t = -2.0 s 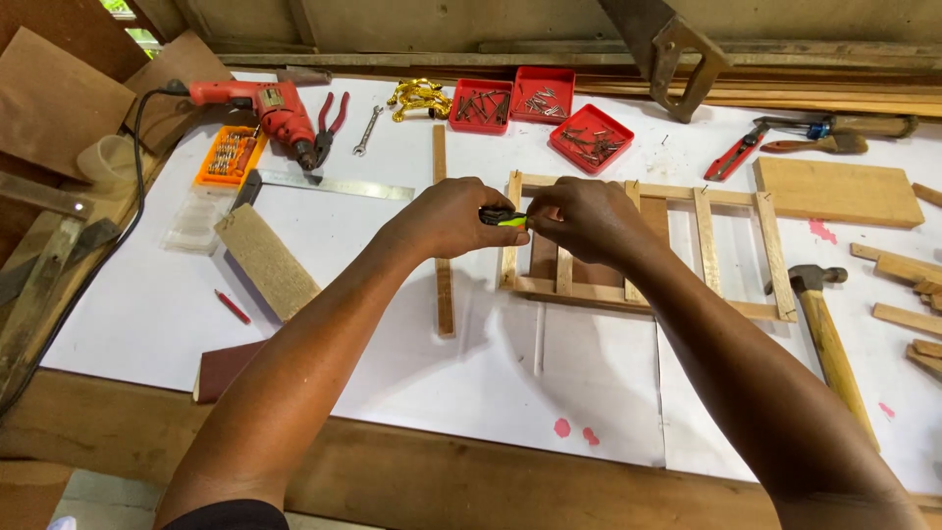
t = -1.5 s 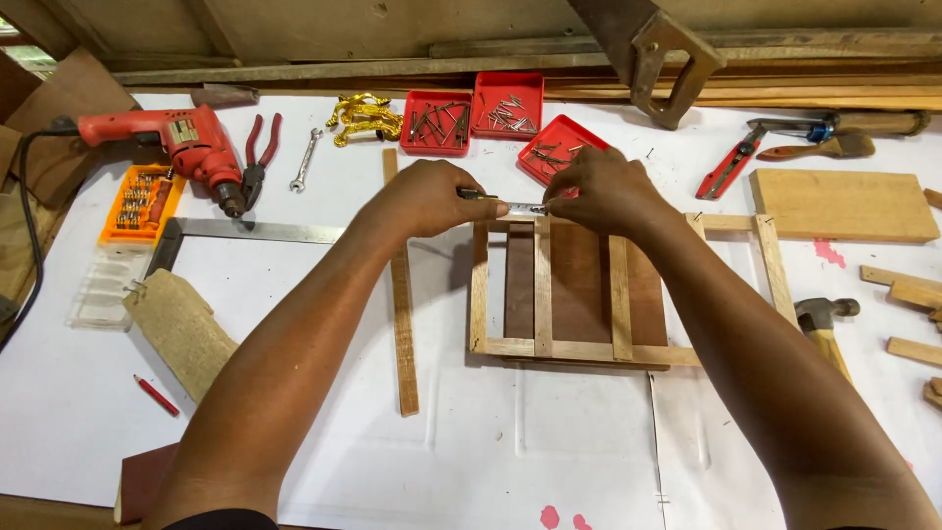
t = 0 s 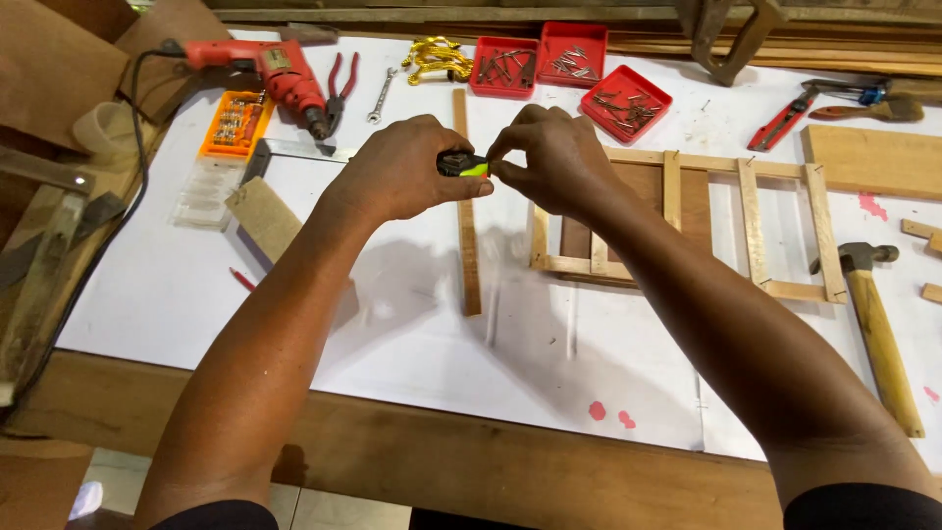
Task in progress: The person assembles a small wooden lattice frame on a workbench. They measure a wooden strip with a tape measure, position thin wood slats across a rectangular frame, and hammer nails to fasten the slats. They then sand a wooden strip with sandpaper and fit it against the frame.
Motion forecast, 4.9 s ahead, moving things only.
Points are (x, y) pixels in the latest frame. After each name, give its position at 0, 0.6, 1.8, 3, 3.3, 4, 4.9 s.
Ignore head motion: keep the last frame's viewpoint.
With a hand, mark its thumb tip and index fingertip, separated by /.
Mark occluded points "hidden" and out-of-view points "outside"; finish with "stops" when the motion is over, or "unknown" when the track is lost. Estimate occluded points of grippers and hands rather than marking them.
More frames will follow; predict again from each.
black and green tape measure: (462, 163) (401, 261) stops
small metal nail: hidden hidden hidden hidden hidden (645, 121) (612, 163)
left hand: (492, 197)/(464, 163) (404, 287)/(401, 242) (659, 98)/(654, 100) (663, 94)/(650, 91) (661, 90)/(648, 88) (636, 139)/(629, 116) (623, 203)/(613, 162)
right hand: (496, 172)/(494, 163) (420, 262)/(427, 254) (702, 88)/(695, 86) (674, 98)/(682, 92) (669, 95)/(677, 91) (647, 128)/(655, 119) (619, 155)/(626, 147)

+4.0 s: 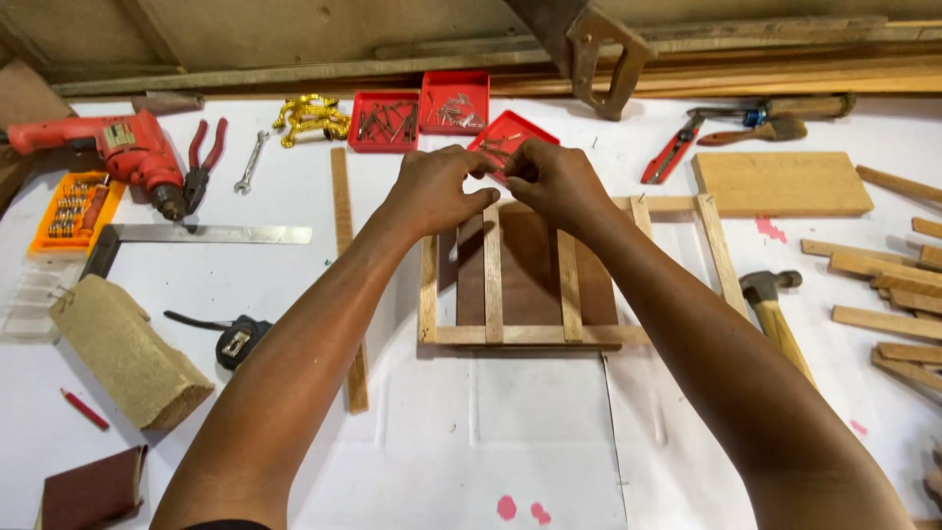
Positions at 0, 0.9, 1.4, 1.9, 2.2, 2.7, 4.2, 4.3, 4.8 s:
claw hammer with wooden handle: (780, 331) (780, 331) (780, 331) (780, 331) (780, 331) (780, 331) (752, 296) (721, 277) (567, 241)
small metal nail: (500, 178) (483, 220) (484, 221) (486, 220) (494, 220) hidden (531, 238) (527, 237) (506, 230)
left hand: (497, 197)/(490, 171) (499, 262)/(485, 218) (501, 263)/(488, 216) (504, 263)/(489, 222) (505, 267)/(492, 220) (631, 233)/(620, 195) (815, 298)/(853, 245) (792, 269)/(824, 216) (488, 226)/(488, 182)
right hand: (508, 183)/(516, 173) (491, 210)/(498, 200) (491, 209)/(498, 201) (489, 212)/(498, 205) (498, 222)/(502, 207) (638, 219)/(637, 201) (836, 328)/(870, 262) (798, 307)/(825, 241) (553, 235)/(553, 206)

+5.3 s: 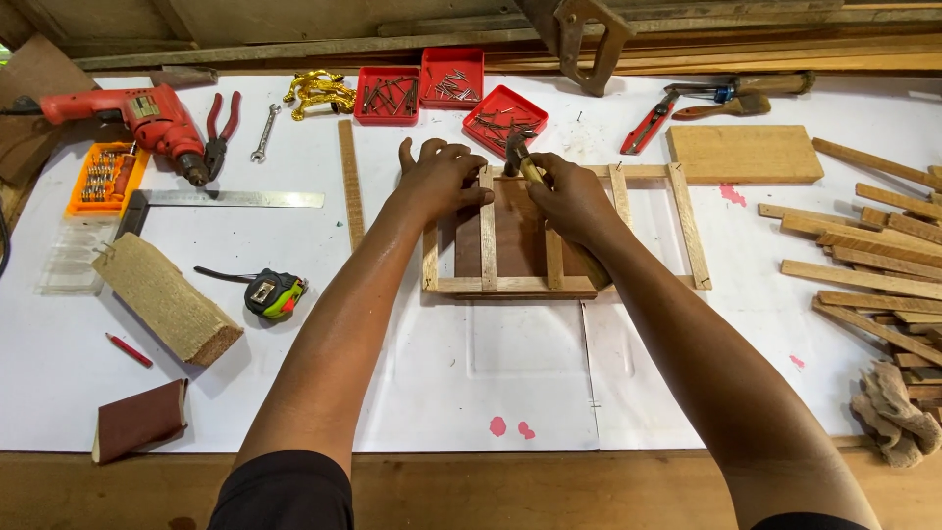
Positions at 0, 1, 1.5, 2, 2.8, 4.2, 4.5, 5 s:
claw hammer with wooden handle: (553, 206) (554, 204) (555, 205) (568, 194) (542, 200) (531, 186) (534, 196) (530, 198)
right hand: (529, 182)/(533, 159) (527, 185)/(531, 160) (527, 185)/(531, 159) (544, 160)/(546, 139) (519, 170)/(517, 144) (508, 155)/(506, 134) (513, 168)/(510, 147) (508, 172)/(504, 145)

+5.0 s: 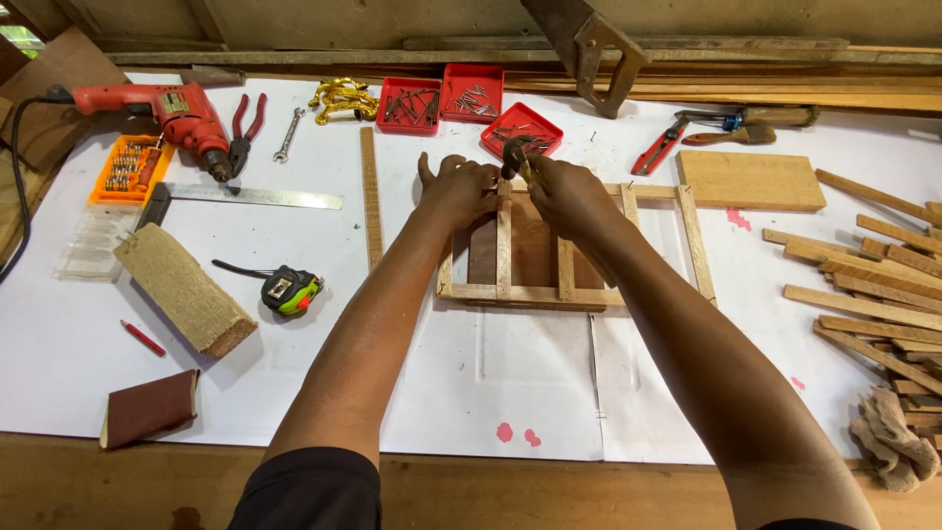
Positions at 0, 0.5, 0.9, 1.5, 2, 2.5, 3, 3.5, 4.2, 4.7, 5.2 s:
claw hammer with wooden handle: (555, 206) (561, 184) (553, 205) (551, 205) (557, 185) (557, 193) (555, 203) (589, 196) (744, 293) (738, 310) (774, 310)
left hand: (511, 208)/(498, 176) (509, 206)/(501, 178) (512, 207)/(496, 179) (510, 205)/(495, 177) (508, 206)/(498, 177) (508, 207)/(497, 179) (510, 208)/(496, 179) (537, 157)/(535, 110) (751, 252)/(756, 230) (753, 265)/(749, 244) (566, 253)/(565, 235)
right hand: (531, 182)/(528, 156) (534, 154)/(539, 135) (528, 178)/(524, 153) (525, 177)/(525, 156) (531, 156)/(536, 142) (531, 164)/(534, 149) (531, 175)/(532, 164) (580, 181)/(582, 146) (771, 280)/(786, 245) (760, 274)/(782, 241) (580, 271)/(574, 234)

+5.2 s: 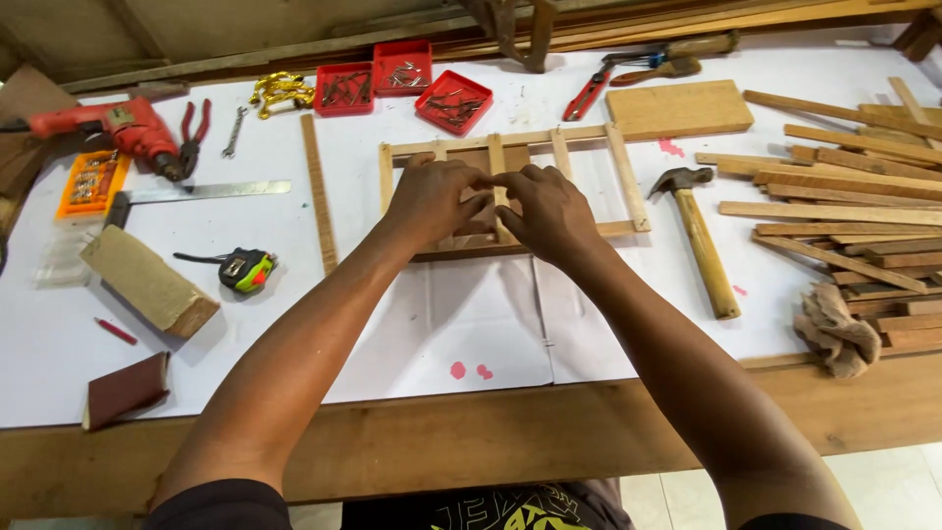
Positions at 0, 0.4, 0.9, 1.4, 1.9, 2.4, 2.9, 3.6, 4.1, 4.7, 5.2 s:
small metal nail: hidden hidden hidden hidden hidden hidden hidden hidden hidden (442, 140) (433, 225)
left hand: (487, 200)/(486, 184) (443, 255)/(432, 242) (437, 253)/(433, 245) (440, 254)/(434, 248) (439, 255)/(432, 248) (444, 248)/(432, 228) (447, 102)/(445, 99) (441, 81)/(444, 85) (444, 72)/(446, 71) (442, 145)/(432, 135) (430, 237)/(430, 232)
right hand: (500, 213)/(490, 180) (446, 250)/(456, 228) (452, 247)/(460, 236) (452, 248)/(462, 239) (454, 250)/(461, 239) (449, 241)/(460, 217) (474, 94)/(474, 85) (479, 60)/(482, 71) (463, 76)/(476, 68) (448, 147)/(450, 137) (443, 226)/(445, 222)

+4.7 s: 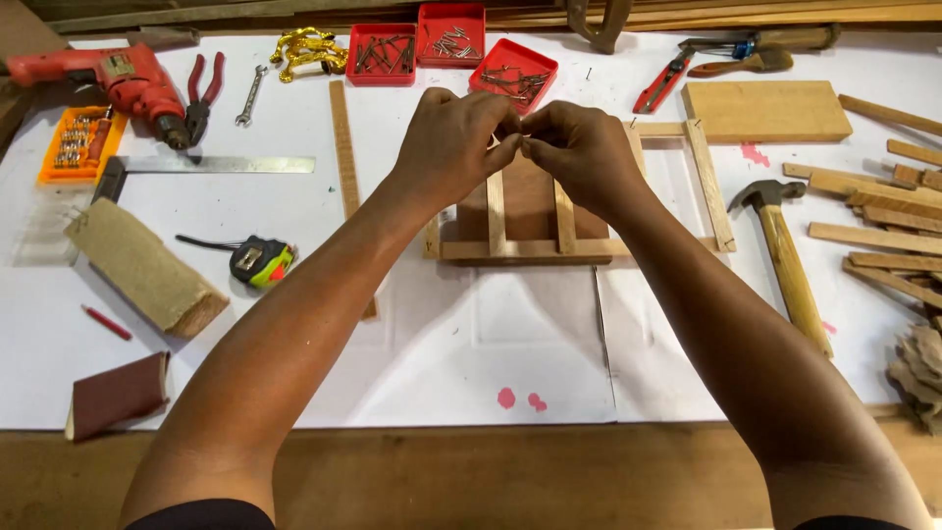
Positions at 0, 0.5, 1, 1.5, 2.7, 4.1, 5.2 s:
claw hammer with wooden handle: (787, 262) (787, 262) (787, 262) (787, 262) (787, 262) (798, 252) (585, 223)
small metal nail: (523, 137) (497, 234) (489, 235) (491, 237) hidden (521, 252) (501, 249)
left hand: (520, 143)/(508, 129) (489, 246)/(487, 239) (481, 247)/(483, 239) (485, 248)/(485, 241) (558, 232)/(557, 196) (785, 191)/(827, 175) (507, 272)/(498, 223)
right hand: (524, 145)/(527, 132) (506, 235)/(507, 230) (498, 240)/(501, 235) (501, 243)/(506, 236) (577, 225)/(576, 197) (826, 235)/(831, 200) (552, 226)/(555, 213)

